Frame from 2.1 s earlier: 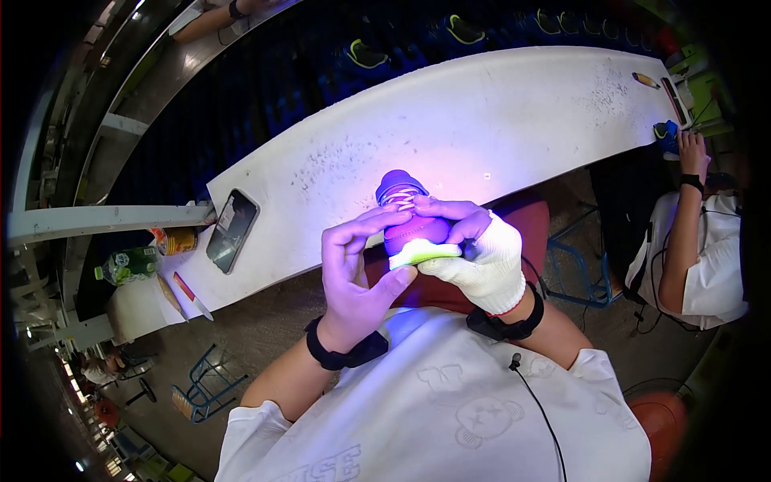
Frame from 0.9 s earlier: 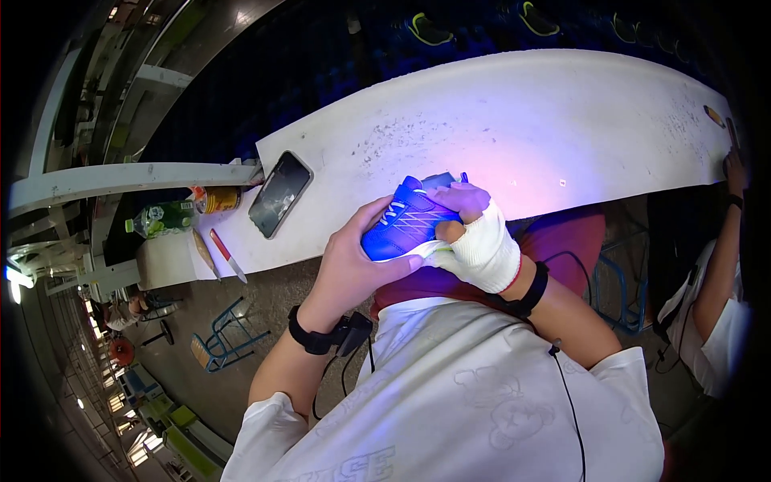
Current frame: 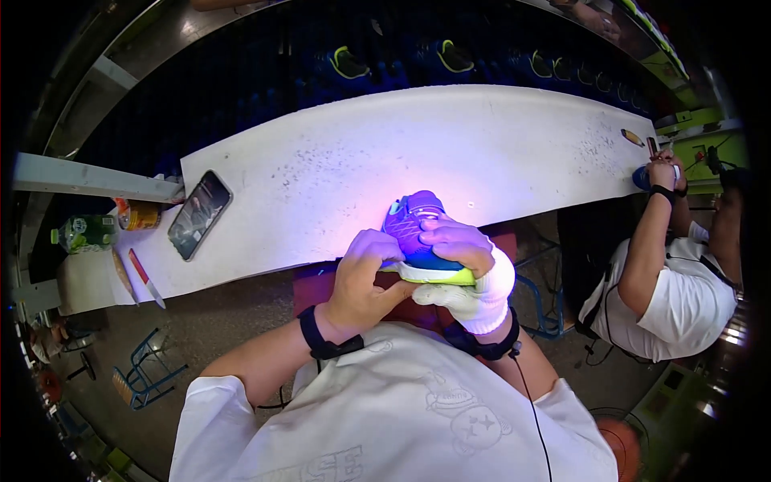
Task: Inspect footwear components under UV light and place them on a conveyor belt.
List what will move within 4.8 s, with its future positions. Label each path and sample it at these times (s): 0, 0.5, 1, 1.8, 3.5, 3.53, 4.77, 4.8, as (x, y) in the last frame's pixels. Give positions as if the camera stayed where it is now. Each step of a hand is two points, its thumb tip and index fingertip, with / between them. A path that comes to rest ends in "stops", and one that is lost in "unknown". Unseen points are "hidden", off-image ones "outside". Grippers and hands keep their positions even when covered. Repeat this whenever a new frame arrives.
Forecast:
blue sneaker with white and green sole: (424, 239) (438, 238) (427, 212) (373, 186) hidden hidden hidden hidden
blue shoe upper: (347, 65) (347, 65) (347, 65) (347, 65) (347, 65) (347, 65) (280, 85) (290, 80)
left hand: (417, 286)/(401, 259) (453, 286)/(425, 253) (406, 252)/(415, 180) (392, 208)/(369, 182) unknown
right hand: (410, 299)/(435, 250) (451, 290)/(469, 266) (497, 200)/(469, 197) (364, 134)/(360, 139) (472, 169)/(482, 158) (472, 168)/(482, 157) (457, 185)/(463, 162) (458, 185)/(463, 164)

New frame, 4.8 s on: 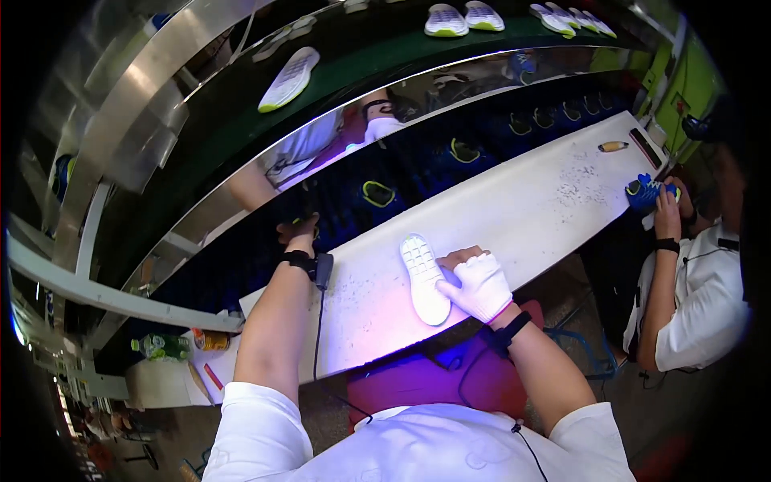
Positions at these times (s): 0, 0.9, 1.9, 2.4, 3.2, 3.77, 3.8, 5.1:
blue shoe upper: (296, 227) (362, 285) (387, 334) (384, 345) (360, 352) (349, 357) (349, 358) (418, 337)
white sole with green trim: (424, 278) (432, 285) (398, 363) (395, 377) (356, 385) (359, 380) (361, 379) (437, 364)
left hand: (315, 215)/(282, 220) (348, 293)/(344, 282) (391, 373)/(381, 362) (392, 387)/(366, 378) (377, 402)/(356, 370) (360, 388)/(331, 345) (361, 387)/(332, 346) (441, 367)/(415, 352)
right hand: (439, 283)/(438, 263) (457, 320)/(456, 309) (404, 369)/(417, 351) (392, 387)/(415, 368) (384, 383)/(388, 364) (369, 380)/(378, 362) (368, 381)/(378, 363) (433, 382)/(442, 350)

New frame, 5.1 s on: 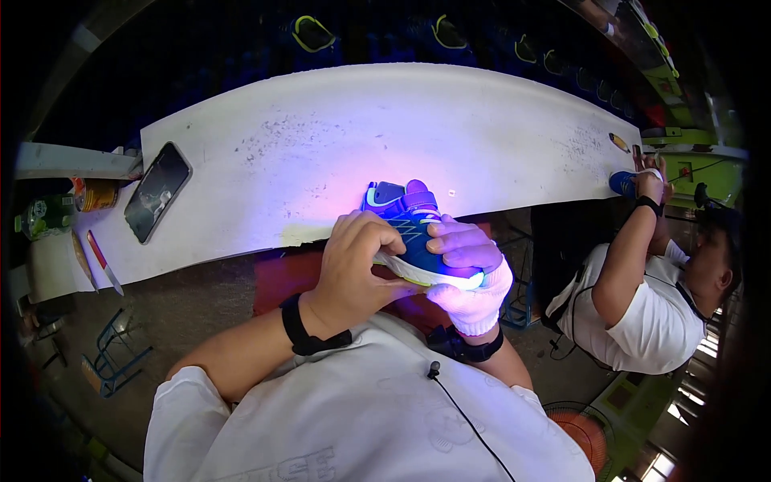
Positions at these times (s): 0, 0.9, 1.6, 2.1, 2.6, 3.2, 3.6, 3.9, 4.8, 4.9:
blue shoe upper: (413, 229) (376, 177) (406, 138) (447, 247) hidden hidden hidden hidden hidden hidden
white sole with green trim: (431, 276) (421, 169) (424, 127) (452, 256) hidden hidden hidden hidden hidden hidden
blue shoe upper: (311, 36) (311, 36) (311, 36) (311, 36) (311, 36) (311, 36) (311, 36) (311, 36) (329, 129) (327, 159)
white sole with green trim: hidden hidden hidden hidden hidden hidden hidden (417, 120) (420, 155) (424, 154)
left hand: (417, 276)/(395, 248) (398, 228)/(387, 143) (405, 178)/(370, 128) (385, 262)/(396, 193) unknown
right hand: (417, 298)/(444, 259) (379, 198)/(394, 127) (404, 87)/(386, 95) (450, 277)/(429, 169) (476, 153)/(490, 133) (455, 149)/(463, 145) (462, 142)/(466, 144) (461, 148)/(463, 140) (440, 161)/(444, 153) (430, 189)/(439, 170)

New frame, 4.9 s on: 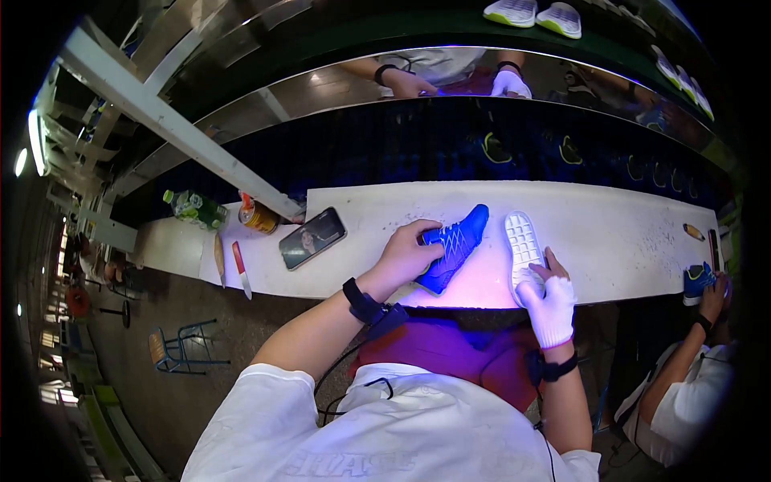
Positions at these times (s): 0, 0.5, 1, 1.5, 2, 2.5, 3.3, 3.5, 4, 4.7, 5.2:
blue shoe upper: (453, 247) (486, 246) (478, 280) (509, 286) (523, 290) (495, 266) (476, 280) (457, 279) (466, 285) (511, 244) (527, 271)
white sole with green trim: (524, 257) (557, 291) (494, 324) (492, 323) (497, 329) (480, 307) (446, 307) (434, 307) (443, 316) (514, 289) (521, 300)
left hand: (440, 238)/(441, 228) (505, 260)/(493, 240) (475, 315)/(470, 296) (472, 351)/(456, 323) (459, 347)/(445, 326) (454, 304)/(467, 295) (419, 325)/(419, 300) (416, 319)/(417, 267) (418, 334)/(427, 276) (493, 354)/(488, 331) (479, 327)/(489, 289)
right hand: (525, 285)/(534, 270) (582, 299)/(585, 294) (499, 339)/(516, 327) (473, 341)/(492, 329) (461, 350)/(493, 335) (452, 332)/(482, 324) (434, 327)/(463, 309) (423, 326)/(447, 299) (433, 322)/(460, 309) (489, 355)/(521, 323) (541, 329)/(548, 309)

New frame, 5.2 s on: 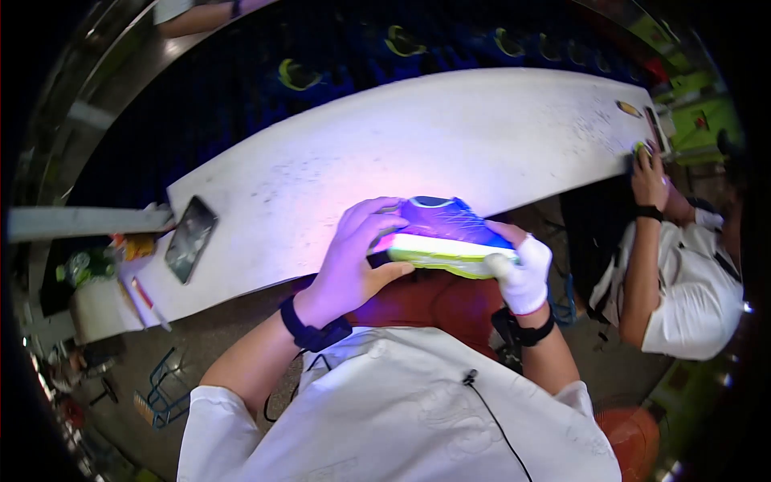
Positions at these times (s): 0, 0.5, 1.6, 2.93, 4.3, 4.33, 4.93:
blue shoe upper: (443, 222) (376, 196) (419, 273) hidden hidden hidden hidden
white sole with green trim: (448, 254) (403, 187) (443, 271) hidden hidden hidden hidden
blue shoe upper: (298, 77) (298, 77) (298, 77) (298, 77) (266, 115) (273, 119) (370, 145)
white sole with green trim: hidden hidden hidden outside (448, 191) (450, 191) (465, 220)
left hand: (410, 270)/(407, 224) (402, 241)/(374, 179) (410, 289)/(409, 236) unknown
right hand: (486, 249)/(488, 223) (385, 175)/(389, 162) (447, 282)/(405, 193) (451, 161)/(460, 158) (445, 177)/(443, 170) (448, 177)/(446, 169) (484, 211)/(490, 195)

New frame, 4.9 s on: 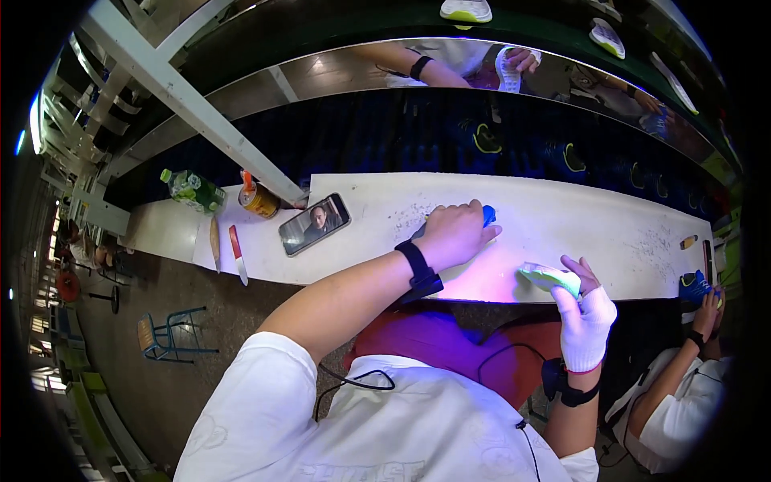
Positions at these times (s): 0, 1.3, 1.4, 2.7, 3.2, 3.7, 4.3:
blue shoe upper: (479, 218) (496, 283) (496, 283) (463, 281) (436, 280) (426, 277) (496, 286)
white sole with green trim: (549, 278) (478, 327) (477, 329) (406, 318) (406, 319) (418, 312) (498, 317)
left hand: (492, 230)/(470, 219) (472, 335)/(457, 311) (471, 335)/(456, 313) (440, 347)/(447, 294) (410, 317)/(413, 291) (416, 312)/(410, 255) (476, 339)/(475, 311)
right hand: (555, 290)/(562, 279) (474, 332)/(500, 326) (473, 332)/(499, 326) (446, 325)/(464, 310) (426, 324)/(452, 299) (416, 313)/(435, 302) (476, 351)/(508, 307)

